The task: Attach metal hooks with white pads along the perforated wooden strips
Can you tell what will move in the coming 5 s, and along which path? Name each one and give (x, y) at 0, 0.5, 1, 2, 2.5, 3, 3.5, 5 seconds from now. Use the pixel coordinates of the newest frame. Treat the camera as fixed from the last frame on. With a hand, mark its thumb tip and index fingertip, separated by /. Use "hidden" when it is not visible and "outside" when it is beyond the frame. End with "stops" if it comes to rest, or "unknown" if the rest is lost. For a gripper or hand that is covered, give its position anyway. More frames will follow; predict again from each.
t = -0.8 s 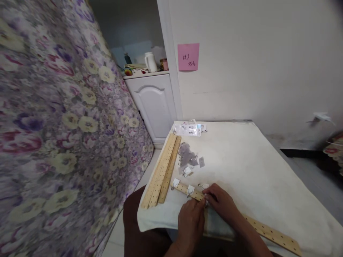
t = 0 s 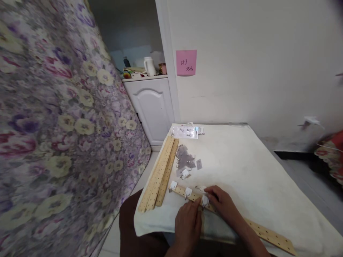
metal hook with white pad: (202, 188) (202, 188) (202, 188) (204, 187) (217, 193) (225, 206) (225, 210) (225, 210)
left hand: (198, 213)/(201, 201) (196, 214)/(203, 202) (197, 213)/(203, 201) (197, 213)/(200, 204) (198, 212)/(199, 207) (226, 243)/(225, 242) (224, 246)/(227, 243) (219, 233)/(225, 213)
right hand: (209, 195)/(205, 193) (208, 201)/(207, 198) (207, 202)/(206, 196) (209, 191)/(207, 188) (218, 194)/(220, 194) (225, 205)/(224, 205) (229, 207)/(224, 207) (227, 204)/(223, 205)

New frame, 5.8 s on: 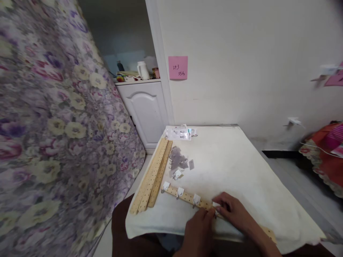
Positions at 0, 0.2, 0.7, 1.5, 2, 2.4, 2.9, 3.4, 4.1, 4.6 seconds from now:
metal hook with white pad: (177, 173) (177, 173) (177, 173) (177, 173) (177, 173) (183, 177) (192, 182) (220, 201) (238, 208) (244, 215)
left hand: (211, 230)/(215, 210) (211, 228)/(215, 210) (210, 227)/(215, 210) (208, 225)/(213, 208) (182, 192)/(186, 190) (178, 177)/(181, 178) (193, 182)/(194, 185) (218, 205)/(220, 206) (228, 255)/(235, 253) (228, 251)/(239, 247)
right hand: (217, 207)/(215, 204) (217, 207)/(215, 205) (217, 208)/(215, 206) (230, 225)/(225, 213) (229, 223)/(225, 216) (229, 222)/(226, 215) (231, 206)/(229, 201) (224, 206)/(222, 208) (241, 203)/(238, 207) (242, 206)/(236, 212)

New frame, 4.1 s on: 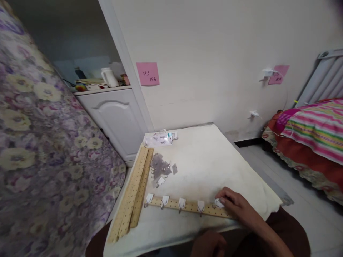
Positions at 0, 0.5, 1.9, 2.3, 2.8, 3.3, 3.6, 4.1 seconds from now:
metal hook with white pad: (219, 203) (225, 209) stops
left hand: (218, 252)/(223, 248) (217, 248)/(226, 240) (219, 238)/(220, 211) (219, 236)/(219, 210) (219, 237)/(220, 211) (219, 235)/(220, 211) (219, 235)/(220, 210) (218, 238)/(220, 211)
right hand: (221, 198)/(219, 202) (222, 200)/(218, 207) (221, 201)/(216, 205) (221, 201)/(216, 205) (221, 202)/(217, 206) (221, 201)/(216, 205) (221, 202)/(216, 205) (222, 206)/(219, 205)

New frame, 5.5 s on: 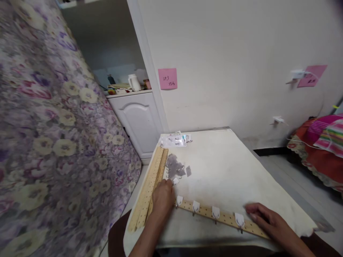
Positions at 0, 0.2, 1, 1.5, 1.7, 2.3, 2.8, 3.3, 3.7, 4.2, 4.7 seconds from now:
metal hook with white pad: (175, 181) (175, 181) (193, 185) (196, 180) (206, 187) (246, 217) (262, 220) stops
left hand: (171, 188)/(173, 188) (170, 187)/(172, 187) (191, 193)/(194, 198) (195, 186)/(196, 189) (202, 192)/(204, 196) (241, 232)/(245, 235) outside outside outside/(267, 256) (255, 256)/(260, 237) (260, 254)/(260, 226)
right hand: (250, 213)/(246, 210) (250, 214)/(246, 212) (250, 215)/(246, 212) (250, 212)/(246, 211) (253, 207)/(247, 204) (249, 215)/(247, 219) (264, 212)/(267, 221) stops

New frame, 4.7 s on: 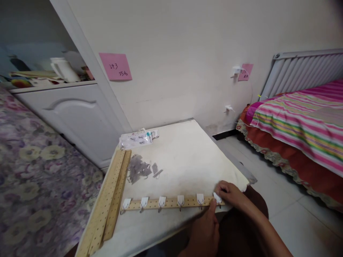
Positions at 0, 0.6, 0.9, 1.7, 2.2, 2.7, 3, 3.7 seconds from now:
metal hook with white pad: (218, 198) (217, 199) (217, 199) (217, 198) (217, 196) (214, 191) stops
left hand: (216, 226)/(216, 202) (215, 222)/(217, 200) (214, 220)/(217, 199) (214, 220)/(217, 199) (214, 218)/(215, 196) (215, 215)/(212, 192) stops
right hand: (218, 192)/(219, 196) (218, 192)/(220, 197) (217, 192)/(219, 197) (224, 204)/(217, 189) (223, 200)/(216, 184) (219, 193)/(213, 187) (219, 189)/(213, 188) (217, 189)/(214, 187)

